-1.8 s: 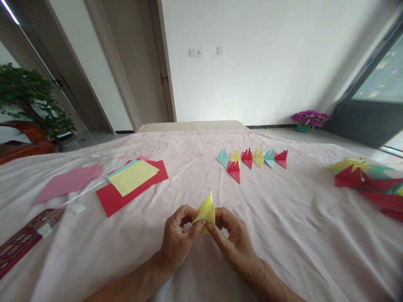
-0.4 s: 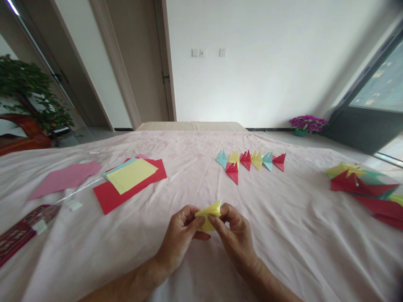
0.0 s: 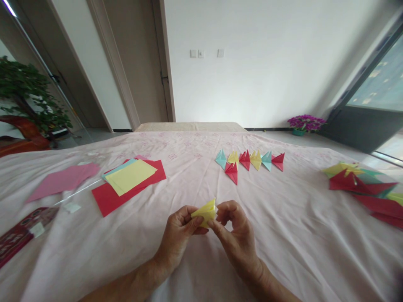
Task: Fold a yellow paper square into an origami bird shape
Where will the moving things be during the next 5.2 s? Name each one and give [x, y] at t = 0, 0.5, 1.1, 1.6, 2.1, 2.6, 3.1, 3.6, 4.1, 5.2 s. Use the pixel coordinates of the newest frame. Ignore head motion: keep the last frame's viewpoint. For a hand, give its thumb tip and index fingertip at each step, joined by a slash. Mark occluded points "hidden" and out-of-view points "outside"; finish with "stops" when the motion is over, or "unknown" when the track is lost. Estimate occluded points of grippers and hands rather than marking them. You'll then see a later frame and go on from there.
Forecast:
partly folded yellow origami paper: [206, 214] [208, 221] [208, 224] [209, 224] [208, 213] [204, 204] [208, 206] [210, 208] [208, 204] [208, 212]
left hand: [204, 215]/[204, 216] [205, 216]/[206, 218] [207, 218]/[206, 221] [207, 219]/[205, 220] [204, 214]/[203, 213] [193, 210]/[197, 201] [195, 216]/[203, 208] [196, 221]/[205, 216] [195, 213]/[198, 210] [207, 216]/[203, 214]
right hand: [212, 218]/[217, 213] [217, 214]/[219, 217] [219, 219]/[223, 222] [223, 214]/[226, 218] [225, 213]/[225, 215] [219, 213]/[222, 216] [219, 209]/[221, 214] [221, 210]/[225, 216] [230, 204]/[230, 208] [212, 209]/[213, 213]

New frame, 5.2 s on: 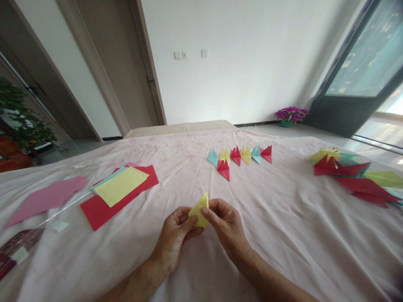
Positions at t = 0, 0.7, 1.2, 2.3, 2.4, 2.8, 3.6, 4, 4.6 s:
partly folded yellow origami paper: [200, 211] [201, 220] [201, 211] [193, 219] [193, 219] [193, 218] [195, 216] [194, 215] [194, 213]
left hand: [199, 216]/[196, 214] [204, 218]/[203, 221] [201, 214]/[200, 217] [187, 208]/[189, 209] [186, 212]/[188, 213] [187, 210]/[189, 212] [187, 212]/[188, 208] [180, 207]/[182, 201] [187, 209]/[185, 204]
right hand: [203, 209]/[205, 212] [204, 205]/[204, 210] [212, 196]/[213, 203] [200, 213]/[193, 215] [199, 213]/[193, 214] [198, 206]/[193, 210] [198, 204]/[199, 207] stops

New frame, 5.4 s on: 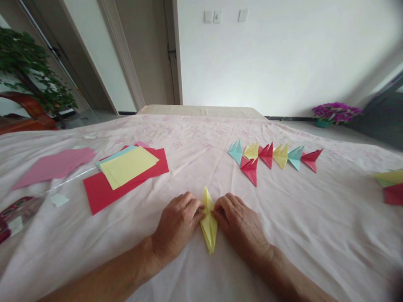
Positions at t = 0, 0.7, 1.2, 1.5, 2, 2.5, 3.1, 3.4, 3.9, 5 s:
left hand: [203, 212]/[203, 211] [203, 224]/[206, 203] [203, 223]/[210, 202] [207, 237]/[215, 209] [213, 240]/[216, 212] [207, 223]/[214, 214] [208, 224]/[214, 214] [208, 223]/[215, 214] [208, 223]/[215, 215] [216, 248]/[221, 223]
right hand: [215, 211]/[217, 212] [215, 217]/[212, 213] [215, 220]/[211, 213] [215, 220]/[212, 212] [217, 216]/[211, 211] [218, 211]/[211, 211] [222, 199]/[206, 195] [223, 201]/[206, 194] [218, 201]/[207, 195] [220, 198]/[205, 194]

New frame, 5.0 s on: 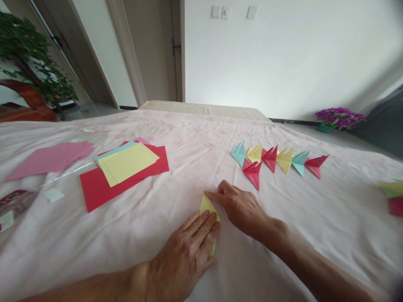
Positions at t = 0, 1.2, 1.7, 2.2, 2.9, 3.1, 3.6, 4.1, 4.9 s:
partly folded yellow origami paper: [210, 216] [208, 224] [209, 225] [211, 227] [212, 222] [212, 220] [212, 214] [210, 220] [218, 228]
left hand: [216, 255]/[223, 228] [218, 280]/[223, 257] [200, 246]/[214, 232] [215, 242]/[214, 241] [212, 238]/[218, 225] [219, 244]/[219, 229] [209, 231]/[222, 224] [214, 222]/[217, 210] [213, 227]/[224, 225]
right hand: [222, 201]/[206, 196] [205, 201]/[209, 193] [205, 201]/[210, 193] [205, 201]/[210, 192] [229, 210]/[223, 207] [229, 227]/[220, 221] [233, 222]/[224, 211] [229, 211]/[228, 192] [231, 219]/[219, 208]

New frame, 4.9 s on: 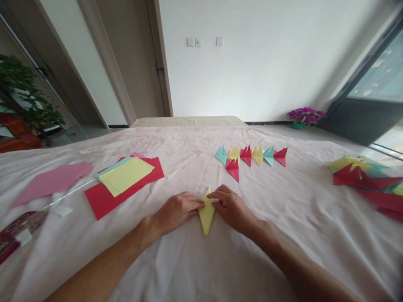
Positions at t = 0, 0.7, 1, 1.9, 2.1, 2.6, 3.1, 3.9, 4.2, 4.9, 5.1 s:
left hand: [202, 212]/[210, 209] [202, 203]/[203, 205] [201, 202]/[199, 200] [207, 204]/[208, 200] [205, 209]/[208, 206] [202, 207]/[207, 204] [201, 208]/[208, 198] [203, 210]/[207, 204] [202, 208]/[210, 204] stops
right hand: [215, 204]/[206, 198] [212, 205]/[209, 209] [213, 203]/[214, 207] [216, 202]/[218, 201] [217, 203]/[217, 198] [214, 207]/[213, 208] [215, 206]/[211, 203] [212, 199]/[216, 205] stops

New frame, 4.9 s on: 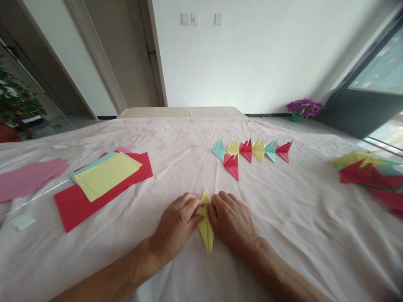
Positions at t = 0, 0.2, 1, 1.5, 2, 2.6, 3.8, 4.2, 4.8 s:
left hand: [199, 215]/[206, 208] [199, 216]/[206, 208] [209, 240]/[213, 218] [210, 240]/[213, 223] [213, 245]/[213, 227] [214, 246]/[213, 225] [215, 249]/[214, 225] [219, 262]/[215, 229] [221, 280]/[218, 239]
right hand: [211, 204]/[214, 211] [211, 204]/[215, 211] [211, 204]/[214, 207] [212, 203]/[209, 205] [212, 202]/[205, 198] [213, 201]/[204, 197] [212, 204]/[206, 200] [209, 204]/[207, 199] [212, 206]/[206, 195]

